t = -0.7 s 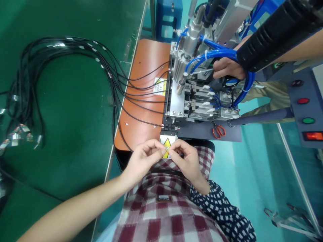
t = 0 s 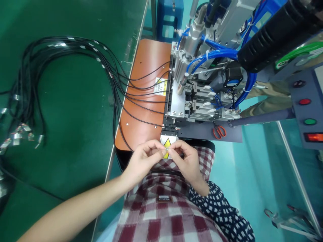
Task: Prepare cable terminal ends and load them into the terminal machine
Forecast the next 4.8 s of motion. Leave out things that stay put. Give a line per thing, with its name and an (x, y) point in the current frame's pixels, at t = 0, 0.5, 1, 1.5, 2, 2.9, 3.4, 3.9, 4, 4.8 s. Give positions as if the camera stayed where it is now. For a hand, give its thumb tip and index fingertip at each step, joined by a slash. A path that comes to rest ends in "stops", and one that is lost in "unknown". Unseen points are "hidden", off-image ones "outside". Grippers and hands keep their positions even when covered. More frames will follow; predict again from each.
left hand: (168, 150)/(165, 154) (169, 151)/(166, 154) (169, 152)/(166, 155) (169, 152)/(166, 156) (168, 152)/(165, 155) (170, 152)/(166, 153) (167, 151)/(165, 154) (167, 157)/(166, 159) (167, 159)/(167, 162) (170, 164)/(169, 166)
right hand: (169, 150)/(170, 153) (170, 150)/(169, 151) (170, 150)/(170, 153) (170, 151)/(169, 153) (172, 150)/(171, 154) (170, 151)/(170, 154) (172, 152)/(170, 153) (172, 155)/(172, 158) (174, 157)/(174, 160) (173, 157)/(173, 161)

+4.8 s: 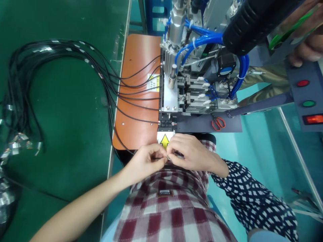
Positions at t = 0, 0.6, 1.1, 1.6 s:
left hand: (168, 159)/(167, 162) (164, 148)/(162, 149) (165, 147)/(162, 148) (168, 150)/(166, 152)
right hand: (170, 152)/(171, 156) (168, 146)/(168, 150) (169, 149)/(169, 154) (166, 147)/(167, 151)

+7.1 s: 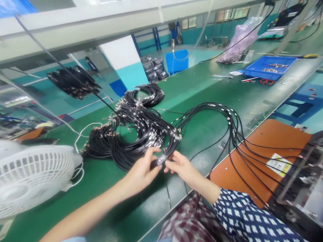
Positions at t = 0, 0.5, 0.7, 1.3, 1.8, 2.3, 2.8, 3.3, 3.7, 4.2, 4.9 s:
thick bundle of black cables: (154, 165) (156, 161) (146, 155) (152, 154) (152, 159) (142, 152) (155, 162) (156, 170) (157, 172) (156, 172) (153, 172)
clear plastic wrap strip: (161, 160) (161, 156) (151, 149) (159, 147) (158, 150) (150, 143) (163, 155) (167, 162) (164, 165) (167, 173) (176, 158)
left hand: (161, 165)/(162, 152) (160, 162)/(159, 150) (154, 154)/(153, 142) (155, 155)/(157, 149) (152, 147)/(152, 150) (145, 136)/(144, 139) (165, 157)/(165, 149) (167, 156)/(161, 160) (166, 167)/(166, 164) (169, 160)/(166, 160) (182, 155)/(189, 154)
right hand: (165, 163)/(163, 154) (165, 155)/(167, 158) (164, 151)/(164, 151) (163, 140)/(165, 149) (162, 142)/(163, 149) (150, 145)/(152, 145) (166, 150)/(167, 155) (171, 163)/(170, 166) (162, 168)/(161, 156) (162, 181)/(165, 172) (180, 156)/(174, 153)

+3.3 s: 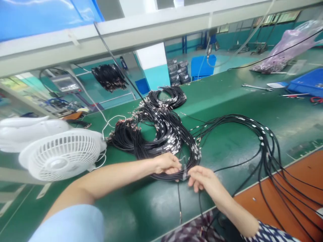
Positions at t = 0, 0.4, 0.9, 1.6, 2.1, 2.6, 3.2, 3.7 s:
thick bundle of black cables: (169, 176) (169, 178) (169, 178) (169, 179) (170, 187) (170, 187) (208, 201) (284, 182)
clear plastic wrap strip: (185, 173) (183, 176) (184, 185) (201, 174) outside hidden hidden hidden
left hand: (186, 166)/(178, 169) (183, 178)/(183, 173) (189, 172)/(185, 170) (213, 175)/(215, 173) unknown
right hand: (190, 176)/(188, 178) (182, 179)/(180, 165) (178, 192)/(181, 183) (206, 173)/(199, 168) (203, 190)/(198, 178) (226, 203)/(219, 194) (194, 221)/(201, 166) (259, 156)/(252, 157)

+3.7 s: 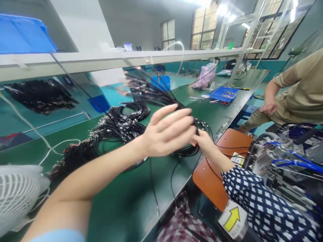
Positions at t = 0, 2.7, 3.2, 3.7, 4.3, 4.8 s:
thick bundle of black cables: (192, 138) (209, 144) (208, 141) (208, 138) (200, 134) (201, 138)
small bunch of black cables: (204, 126) (204, 126) (202, 123) (199, 121) (199, 116) (196, 118)
single black cable: (152, 178) hidden hidden hidden hidden (157, 142)
right hand: (187, 132)/(187, 135) (217, 158)/(213, 163) unknown

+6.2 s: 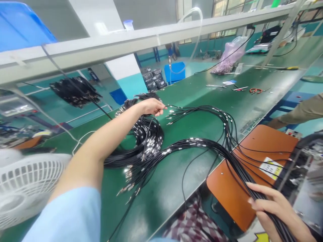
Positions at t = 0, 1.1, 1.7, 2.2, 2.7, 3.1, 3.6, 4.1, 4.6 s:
thick bundle of black cables: (215, 146) (266, 156) (230, 149) (216, 124) (207, 117) (202, 118) (202, 111) stops
single black cable: (157, 110) (164, 97) (170, 104) stops
thick bundle of black cables: (129, 160) (129, 160) (129, 160) (129, 160) (129, 160) (129, 160) (129, 160) (135, 154) (138, 155)
left hand: (167, 108)/(167, 110) (165, 98)/(167, 97) (189, 143)/(191, 139) (208, 171)/(204, 159) (225, 174)/(225, 173) (171, 138)/(171, 128) (183, 131)/(182, 124) (140, 150)/(140, 149) (148, 154)/(147, 153)
right hand: (258, 206)/(253, 207) outside outside/(290, 241) (228, 135)/(223, 139) (209, 134)/(207, 135) (211, 151)/(203, 150) (211, 141)/(204, 137) (212, 153)/(204, 146) (194, 161)/(190, 162)

